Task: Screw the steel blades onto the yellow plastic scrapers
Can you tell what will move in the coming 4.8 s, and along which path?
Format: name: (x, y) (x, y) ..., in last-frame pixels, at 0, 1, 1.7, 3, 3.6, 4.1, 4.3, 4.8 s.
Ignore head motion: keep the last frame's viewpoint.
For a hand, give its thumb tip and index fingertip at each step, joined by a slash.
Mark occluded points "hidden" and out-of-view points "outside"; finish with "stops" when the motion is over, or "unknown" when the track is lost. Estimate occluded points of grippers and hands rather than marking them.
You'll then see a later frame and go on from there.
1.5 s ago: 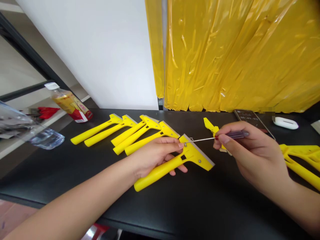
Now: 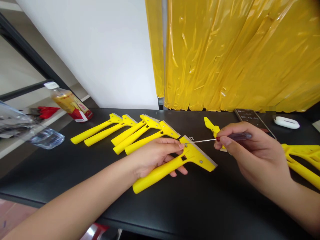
yellow plastic scraper with blade: (172, 165) (163, 162) (161, 162) (158, 167) (159, 166) (160, 167) (161, 166) (157, 127)
small dark red screwdriver: (221, 139) (213, 149) (208, 147) (208, 145) (208, 145) (208, 145) (204, 145) (199, 139)
left hand: (188, 147)/(185, 151) (182, 136)/(177, 144) (179, 135)/(174, 142) (176, 136)/(172, 143) (176, 136)/(173, 143) (177, 136)/(175, 141) (178, 138)/(179, 138) (166, 125)/(166, 116)
right hand: (220, 141)/(220, 136) (213, 156)/(215, 156) (210, 152)/(212, 153) (206, 149)/(209, 145) (207, 149)/(208, 146) (207, 150)/(208, 148) (205, 149)/(209, 161) (201, 142)/(197, 149)

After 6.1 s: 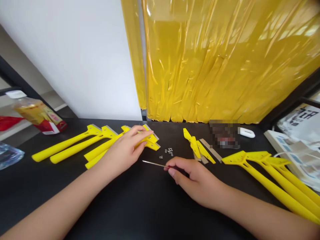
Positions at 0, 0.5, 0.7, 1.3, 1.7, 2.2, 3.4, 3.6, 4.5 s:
yellow plastic scraper with blade: (140, 141) (133, 144) (134, 146) (130, 161) stops
small dark red screwdriver: (166, 167) (178, 169) (185, 174) (188, 154) (190, 142) (192, 131) (216, 141) (211, 143) (185, 159)
yellow plastic scraper handle: (262, 179) (262, 179) (262, 179) (237, 174) (225, 171) (153, 177) (153, 184) (152, 185) (153, 191)
steel blade: (211, 150) (211, 150) (211, 150) (211, 150) hidden hidden (214, 150) (215, 150) (178, 167)
yellow plastic clamp plate: (193, 143) (193, 143) (193, 143) (193, 143) (193, 143) (190, 143) (184, 166) stops
left hand: (145, 141)/(154, 134) (140, 144)/(146, 135) (141, 146)/(145, 134) (157, 164)/(167, 148) (165, 163)/(167, 141) (162, 149)/(169, 160) (164, 158)/(171, 172) (165, 158)/(171, 173) (170, 165)/(169, 177)
right hand: (169, 170)/(166, 175) (169, 172)/(178, 177) (167, 167)/(188, 183) unknown

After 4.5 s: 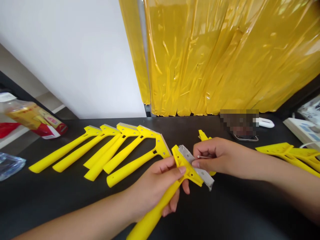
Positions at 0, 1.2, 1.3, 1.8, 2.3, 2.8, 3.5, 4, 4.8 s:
small dark red screwdriver: (204, 157) (204, 159) (204, 147) (195, 147) (195, 150) (195, 161) (192, 161) (196, 162) (196, 162)
yellow plastic scraper handle: (169, 195) (161, 202) (163, 202) (169, 191) (165, 196) (160, 202) (164, 198) (163, 202) (165, 200)
steel blade: (198, 168) (187, 173) (189, 173) (187, 175) (187, 171) (183, 172) (182, 173) (186, 174) (189, 173)
yellow plastic clamp plate: (211, 173) (198, 163) (202, 152) (198, 154) (195, 160) (199, 167) (207, 164) (198, 168) (194, 168)
left hand: (187, 166)/(186, 180) (186, 162)/(184, 187) (184, 160)/(182, 187) (187, 158)/(183, 177) (183, 158)/(183, 179) (181, 160)/(182, 176) (181, 162)/(180, 178) (183, 161)/(183, 179) (185, 158)/(184, 179)
right hand: (191, 170)/(204, 168) (202, 167)/(210, 167) (196, 159)/(208, 161) (187, 157)/(196, 160) (187, 157)/(196, 165) (187, 173)/(199, 174) (188, 166)/(199, 174) (186, 171)/(198, 174) (185, 168)/(196, 172)

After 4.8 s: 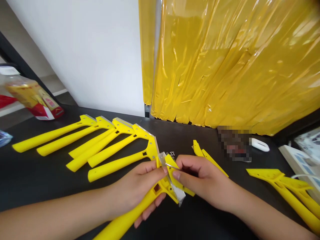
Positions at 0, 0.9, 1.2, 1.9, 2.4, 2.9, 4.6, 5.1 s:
small dark red screwdriver: (182, 171) (179, 160) (178, 162) (176, 169) (194, 179) (198, 149) (184, 151) (184, 152)
yellow plastic scraper handle: (142, 205) (141, 205) (140, 206) (139, 208) (155, 169) (145, 174) (145, 187) (147, 184)
steel blade: (173, 181) (172, 181) (171, 182) (173, 170) (170, 159) (173, 136) (163, 149) (164, 150)
yellow plastic clamp plate: (177, 177) (173, 173) (171, 178) (168, 177) (162, 163) (170, 143) (162, 156) (163, 157)
left hand: (172, 165)/(167, 187) (163, 158)/(163, 195) (170, 163)/(167, 184) (169, 164)/(167, 181) (166, 177)/(162, 181) (163, 153)/(153, 147) unknown
right hand: (168, 175)/(180, 181) (165, 174)/(184, 174) (162, 177)/(182, 174) (166, 181)/(177, 179) (173, 182)/(175, 193) (180, 155)/(187, 164) (173, 161)/(181, 168) (173, 159)/(181, 167)

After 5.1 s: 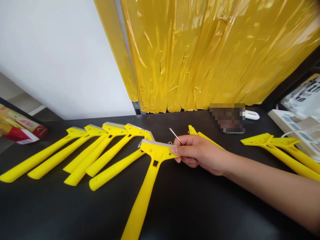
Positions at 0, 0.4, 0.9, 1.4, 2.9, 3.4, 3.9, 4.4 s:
small dark red screwdriver: (180, 141) (182, 140) (180, 142) (179, 141) (182, 136) (184, 147) (184, 142) (183, 129)
yellow plastic scraper handle: (150, 180) (150, 182) (150, 181) (147, 184) (144, 179) (141, 179) (139, 179) (138, 174)
steel blade: (160, 143) (160, 142) (158, 141) (159, 143) (158, 142) (155, 138) (155, 138) (150, 136)
yellow plastic clamp plate: (160, 151) (160, 150) (159, 149) (159, 151) (157, 150) (155, 147) (154, 146) (150, 142)
right hand: (170, 151)/(180, 156) (173, 151)/(181, 155) (170, 149)/(177, 155) (168, 147)/(178, 159) (173, 147)/(175, 152) (177, 143)/(181, 156) (178, 146)/(178, 154) (181, 134)/(177, 130)

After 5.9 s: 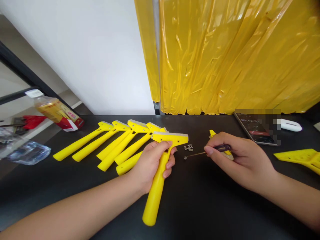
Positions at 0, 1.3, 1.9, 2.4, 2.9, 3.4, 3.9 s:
small dark red screwdriver: (209, 151) (213, 151) (209, 154) (218, 156) (218, 156) (224, 154) (223, 154)
yellow plastic scraper handle: (162, 169) (162, 169) (162, 169) (161, 170) (162, 171) (163, 180) (164, 180)
steel blade: (170, 134) (171, 135) (171, 135) (171, 135) (173, 136) (181, 144) (182, 145)
yellow plastic clamp plate: (170, 139) (171, 140) (171, 140) (172, 140) (172, 142) (179, 150) (180, 150)
small steel screw: (186, 158) (190, 160) (187, 159) (195, 164) (191, 162) (188, 155) (188, 156)
left hand: (173, 142)/(173, 154) (174, 143)/(173, 155) (174, 143)/(174, 156) (174, 143)/(173, 155) (176, 144)/(174, 156) (183, 153)/(178, 165) (183, 153)/(178, 165)
right hand: (206, 148)/(209, 154) (209, 147)/(213, 154) (205, 151)/(208, 155) (210, 155)/(214, 159) (214, 154)/(216, 157) (221, 153)/(221, 152) (219, 155)/(220, 153)

